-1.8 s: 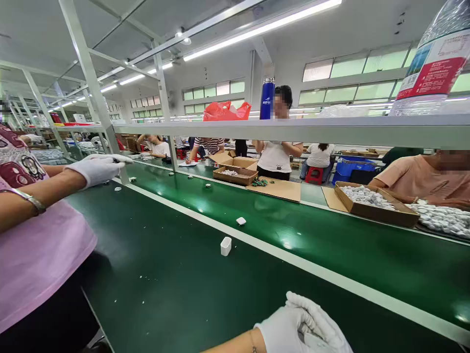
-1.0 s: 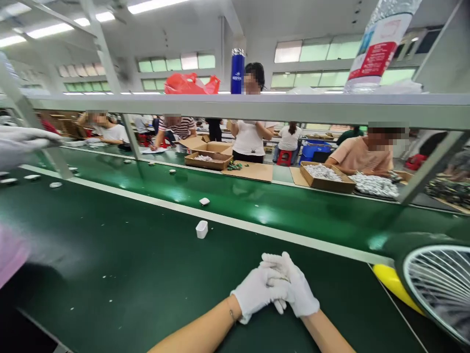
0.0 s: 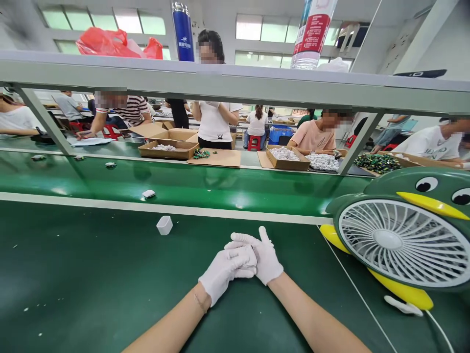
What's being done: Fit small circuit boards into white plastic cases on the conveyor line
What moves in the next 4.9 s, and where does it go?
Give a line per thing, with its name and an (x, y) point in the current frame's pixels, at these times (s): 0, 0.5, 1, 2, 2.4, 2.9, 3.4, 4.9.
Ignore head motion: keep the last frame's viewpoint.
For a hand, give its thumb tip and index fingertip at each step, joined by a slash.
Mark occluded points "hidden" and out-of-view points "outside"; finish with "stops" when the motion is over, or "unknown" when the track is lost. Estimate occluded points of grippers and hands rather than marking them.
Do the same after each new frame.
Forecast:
small circuit board with white plastic base: (248, 259) (245, 256) (253, 266) (245, 261) (236, 264) (245, 264) (250, 263) (232, 249)
left hand: (250, 256)/(250, 265) (252, 260)/(254, 256) (255, 271)/(265, 268) (250, 264)/(249, 262) (241, 253)/(245, 257) (256, 269)/(257, 272) (257, 268)/(257, 267) (238, 246)/(239, 242)
right hand: (261, 226)/(233, 238) (255, 225)/(232, 237) (259, 236)/(239, 252) (260, 229)/(241, 232) (241, 241)/(229, 243) (250, 231)/(228, 247) (262, 223)/(233, 234) (237, 250)/(232, 237)

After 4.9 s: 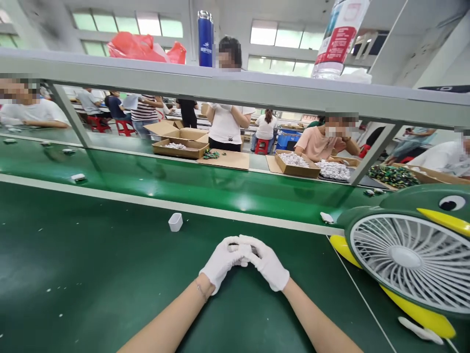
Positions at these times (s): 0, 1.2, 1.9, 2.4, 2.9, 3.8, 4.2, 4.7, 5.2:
small circuit board with white plastic base: (243, 251) (251, 249) (235, 260) (239, 262) (242, 273) (238, 254) (232, 265) (233, 261) (235, 262)
left hand: (250, 248)/(250, 244) (255, 246)/(255, 239) (224, 230)/(248, 233) (233, 238)/(255, 238) unknown
right hand: (247, 252)/(242, 239) (261, 237)/(249, 226) (233, 265)/(231, 243) (236, 268)/(234, 239) (244, 263)/(234, 239) (241, 263)/(237, 240) (237, 269)/(226, 249) (235, 269)/(231, 247) (236, 269)/(232, 249)

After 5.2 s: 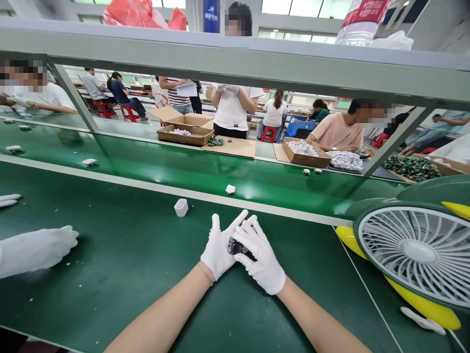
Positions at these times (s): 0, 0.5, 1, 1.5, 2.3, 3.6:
small circuit board with white plastic base: (238, 246) (240, 236) (262, 250) (254, 240) (251, 243) hidden
left hand: (222, 215)/(247, 213) (247, 234)/(251, 227) (267, 253)/(266, 234) (258, 244)/(254, 234) (260, 251)/(250, 212) unknown
right hand: (239, 252)/(235, 234) (258, 234)/(255, 217) (276, 223)/(259, 209) (268, 220)/(247, 220) (259, 226)/(250, 215) (254, 189)/(257, 179)

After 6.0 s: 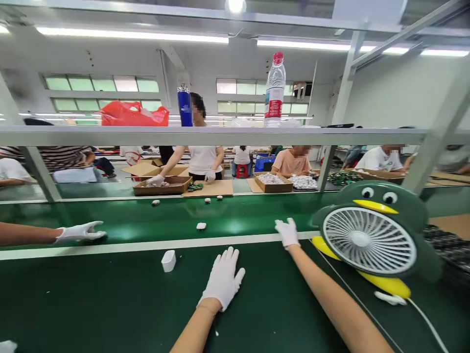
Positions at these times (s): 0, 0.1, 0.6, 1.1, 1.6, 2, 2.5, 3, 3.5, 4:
small circuit board with white plastic base: hidden hidden hidden (258, 304) (263, 299) (266, 300) (255, 290) (260, 297) (259, 296) (251, 283)
left hand: (244, 268)/(240, 251) (248, 264)/(244, 246) (253, 270)/(257, 265) unknown
right hand: (275, 218)/(279, 213) (254, 244)/(262, 229) (244, 276)/(253, 249) (251, 278)/(239, 271) (261, 261)/(240, 271) (261, 265)/(246, 276) (263, 256)/(245, 267) (260, 263)/(240, 279) (253, 274)/(238, 281) (263, 251)/(239, 260)

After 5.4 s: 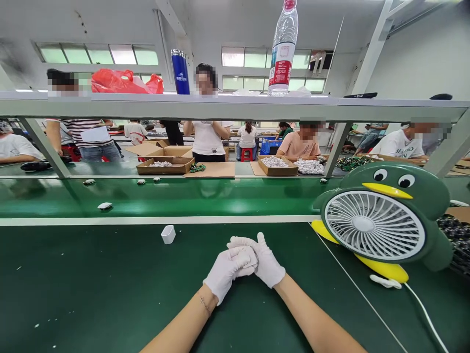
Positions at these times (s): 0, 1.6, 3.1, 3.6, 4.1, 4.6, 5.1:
small circuit board with white plastic base: (248, 259) (238, 263) (246, 267) (240, 262) (248, 263) (246, 261) (218, 239)
left hand: (254, 257)/(252, 262) (231, 241)/(240, 268) (243, 251)/(258, 264) (232, 242)/(249, 262) (244, 249)/(249, 266) (246, 250)/(259, 265) (215, 231)/(226, 232)
right hand: (254, 236)/(234, 241) (237, 275)/(231, 250) (238, 275)/(239, 248) (235, 281)/(235, 242) (240, 270)/(238, 247) (242, 271)/(239, 245) (256, 233)/(261, 222)

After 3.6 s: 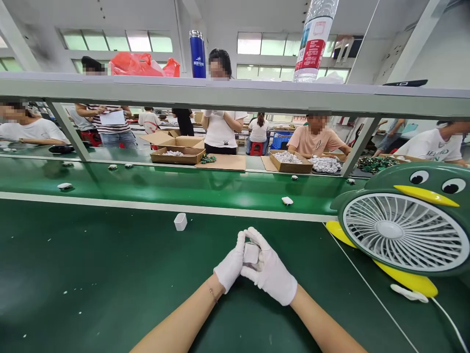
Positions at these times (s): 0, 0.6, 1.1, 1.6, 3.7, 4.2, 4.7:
small circuit board with white plastic base: (251, 254) (260, 255) (258, 254) (228, 229) hidden hidden (232, 231)
left hand: (244, 233)/(261, 255) (258, 241)/(261, 259) (261, 243)/(272, 259) (226, 221)/(237, 223) (224, 226)/(237, 220) (213, 219)/(237, 217) (209, 223)/(222, 213)
right hand: (246, 271)/(247, 234) (252, 262)/(249, 238) (254, 263)/(250, 237) (268, 226)/(272, 216) (224, 225)/(219, 226) (238, 221)/(231, 218) (236, 219)/(219, 220)

